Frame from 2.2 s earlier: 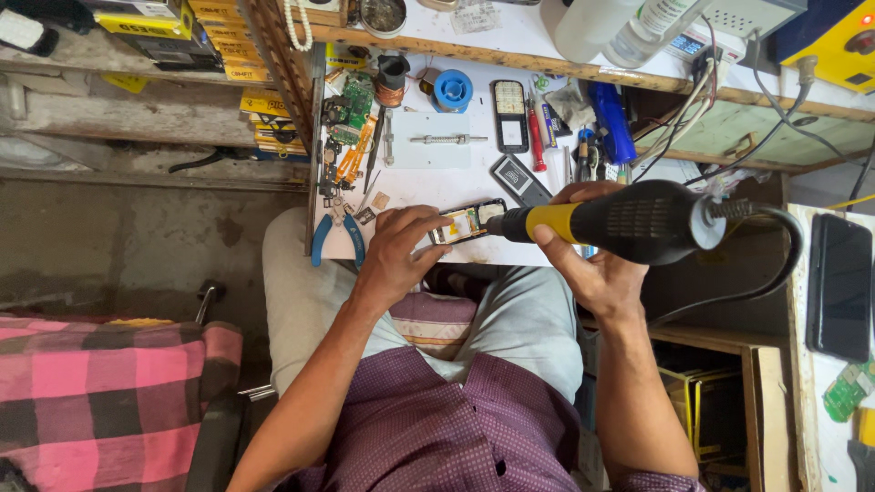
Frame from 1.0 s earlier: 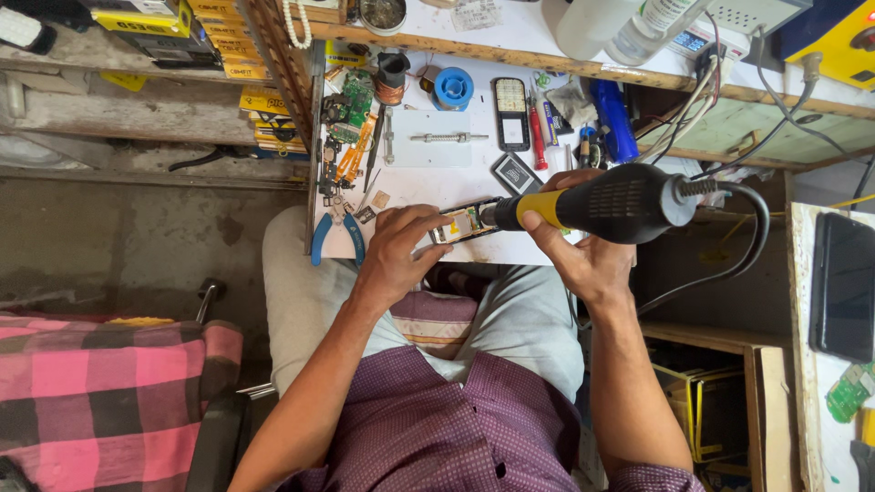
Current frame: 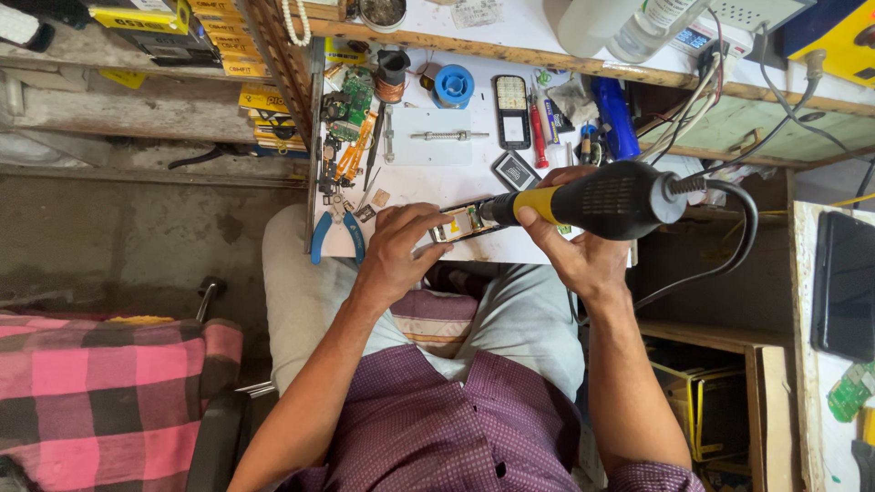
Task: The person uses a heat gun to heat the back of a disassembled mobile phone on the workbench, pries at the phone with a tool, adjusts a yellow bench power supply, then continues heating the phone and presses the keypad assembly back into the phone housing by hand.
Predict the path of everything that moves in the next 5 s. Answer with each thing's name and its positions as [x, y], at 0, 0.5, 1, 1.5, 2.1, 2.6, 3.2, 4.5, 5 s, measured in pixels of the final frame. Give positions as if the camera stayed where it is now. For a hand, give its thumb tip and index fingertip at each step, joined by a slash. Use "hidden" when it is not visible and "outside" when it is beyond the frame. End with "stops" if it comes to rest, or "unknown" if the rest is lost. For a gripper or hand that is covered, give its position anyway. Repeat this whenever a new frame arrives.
black and yellow heat gun: [577, 202] [574, 199] [575, 199] [585, 204] [582, 206] [583, 205] [583, 201] [586, 199] [600, 211]
right hand: [524, 215]/[554, 185] [521, 211]/[552, 183] [523, 212]/[555, 182] [529, 216]/[563, 186] [528, 218]/[559, 190] [528, 218]/[560, 187] [528, 215]/[561, 185] [529, 209]/[562, 181] [545, 218]/[581, 189]

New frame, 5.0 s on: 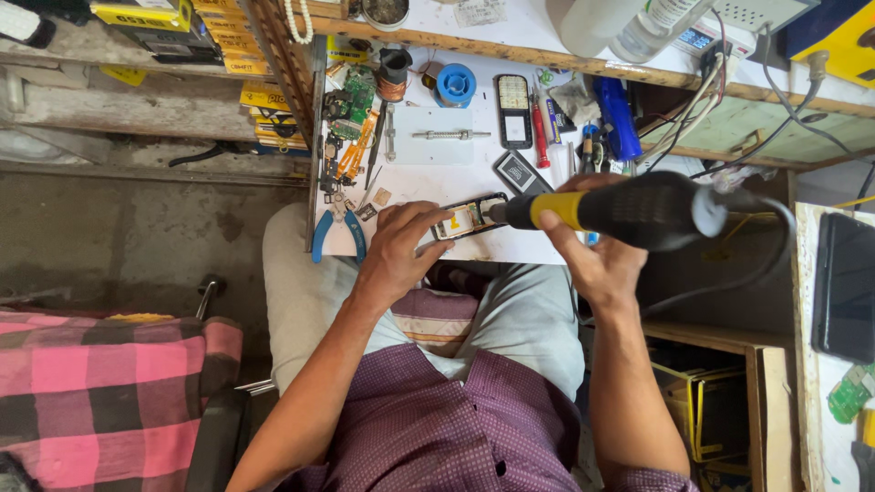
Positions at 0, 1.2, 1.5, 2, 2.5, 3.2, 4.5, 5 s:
black and yellow heat gun: [602, 210] [638, 300] [654, 297] [666, 298] [570, 304] [510, 274] [496, 265] [497, 267]
left hand: [450, 249]/[447, 214] [415, 216]/[437, 184] [412, 213]/[426, 205] [442, 221]/[451, 213] [550, 284]/[553, 299] [507, 262]/[511, 253] [495, 256]/[498, 248] [496, 257]/[500, 249]
right hand: [546, 217]/[582, 189] [609, 310]/[639, 277] [626, 307]/[657, 273] [634, 309]/[675, 279] [539, 306]/[582, 268] [810, 168]/[790, 170] [855, 27]/[854, 37] [864, 24]/[854, 38]

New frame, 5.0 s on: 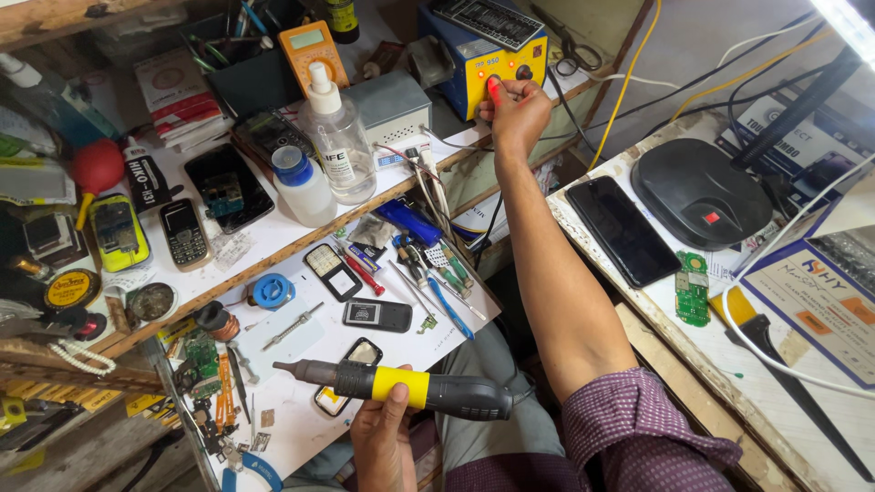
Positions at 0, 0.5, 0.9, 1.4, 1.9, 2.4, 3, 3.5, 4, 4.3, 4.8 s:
black and yellow heat gun: [410, 390] [410, 390] [408, 389] [411, 387] [410, 388] [407, 389] [411, 360] [431, 387] [445, 384] [398, 375] [395, 381]
left hand: [399, 386]/[406, 371] [399, 389]/[406, 370] [397, 388]/[404, 369] [399, 386]/[406, 368] [398, 385]/[406, 368] [396, 388]/[402, 371] [398, 365]/[407, 346] [409, 382]/[423, 362] [429, 384]/[444, 364] [385, 381]/[395, 360] [383, 384]/[389, 362]
right hand: [494, 72]/[499, 79] [493, 68]/[496, 78] [492, 70]/[496, 85] [492, 71]/[497, 76] [491, 72]/[498, 73] [524, 79]/[545, 73] [479, 488]/[457, 453] [437, 431]/[445, 365] [441, 422]/[451, 362] outside [517, 132]/[514, 131]

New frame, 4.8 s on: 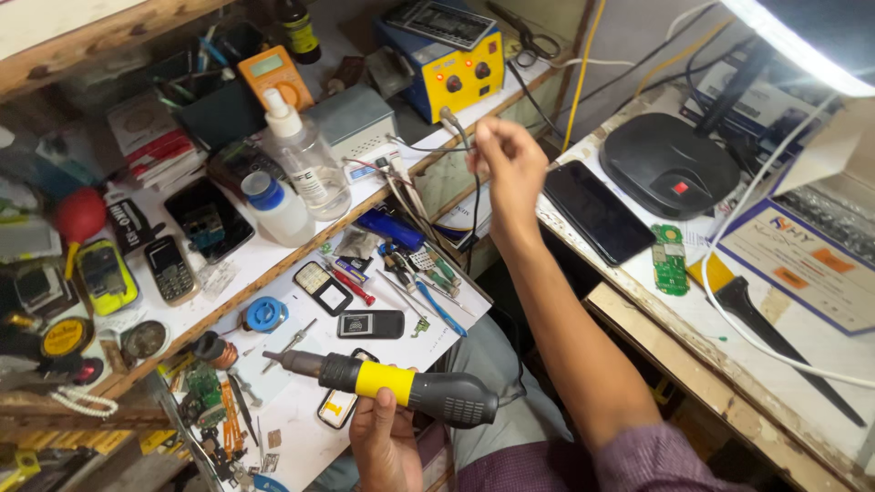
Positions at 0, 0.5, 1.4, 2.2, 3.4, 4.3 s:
left hand: [384, 391]/[389, 369] [375, 393]/[380, 370] [372, 387]/[379, 369] [371, 391]/[369, 368] [369, 390]/[374, 369] [368, 387]/[377, 368]
right hand: [481, 129]/[479, 128] [468, 69]/[489, 68] [475, 60]/[485, 74] [475, 65]/[491, 63] [476, 60]/[487, 63] [525, 119]/[501, 135]

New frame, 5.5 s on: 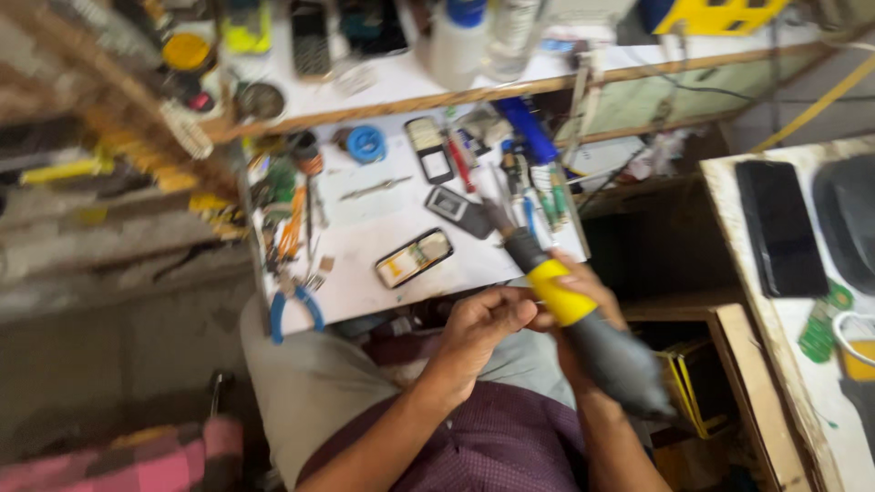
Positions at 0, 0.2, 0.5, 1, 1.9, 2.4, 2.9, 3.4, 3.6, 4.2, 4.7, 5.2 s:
black and yellow heat gun: [570, 303] [636, 300] [611, 308] [593, 303] [581, 313] [569, 322] [631, 280] [639, 251] [628, 251] [607, 263] [601, 270] [619, 255]
left hand: [524, 307]/[537, 303] [453, 296]/[467, 292] [365, 289]/[383, 254] [368, 284]/[396, 248] [336, 281]/[377, 237] [312, 277]/[357, 224] [382, 273]/[380, 275] [407, 291]/[386, 255] [404, 291]/[390, 258] [402, 286]/[390, 260] [411, 283]/[395, 239] [405, 281]/[396, 244]
right hand: [542, 315]/[564, 282] [618, 316]/[636, 268] [600, 317]/[594, 283] [577, 317]/[571, 277] [574, 331]/[571, 295] [552, 349]/[563, 305] [639, 289]/[624, 261] [625, 267]/[631, 230] [605, 260]/[619, 229] [578, 271]/[601, 240] [558, 280]/[597, 245] [583, 266]/[627, 218]

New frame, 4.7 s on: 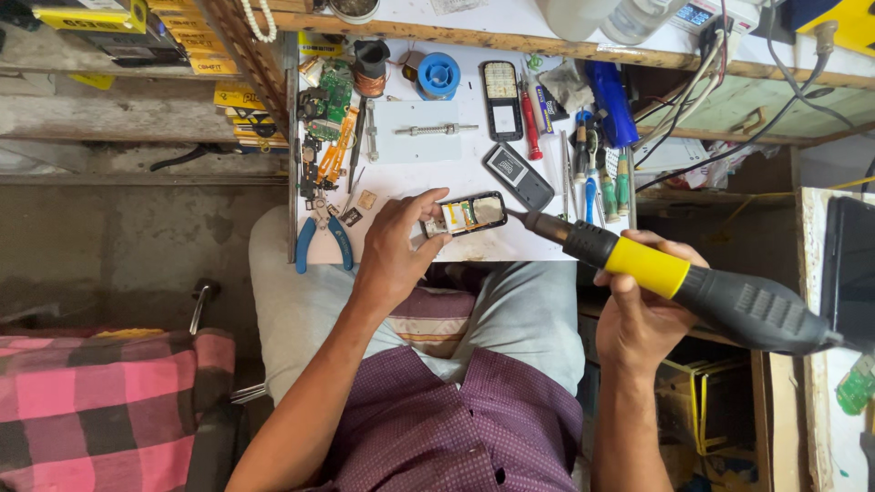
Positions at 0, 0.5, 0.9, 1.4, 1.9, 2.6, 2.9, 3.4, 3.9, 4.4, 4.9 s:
black and yellow heat gun: [667, 276] [695, 266] [705, 281] [665, 231] [660, 230] [627, 224] [609, 219] [593, 212] [587, 206] stops
left hand: [447, 240]/[443, 190] [442, 237]/[444, 196] [443, 241]/[443, 201] [440, 241]/[443, 202] [436, 240]/[441, 201] stops
right hand: [619, 276]/[668, 249] [654, 269]/[712, 229] [672, 266]/[714, 256] [658, 240]/[665, 205] [627, 227]/[657, 207] [569, 230]/[621, 197] [553, 229]/[603, 193] [535, 226]/[577, 186] [529, 222]/[570, 181] stops

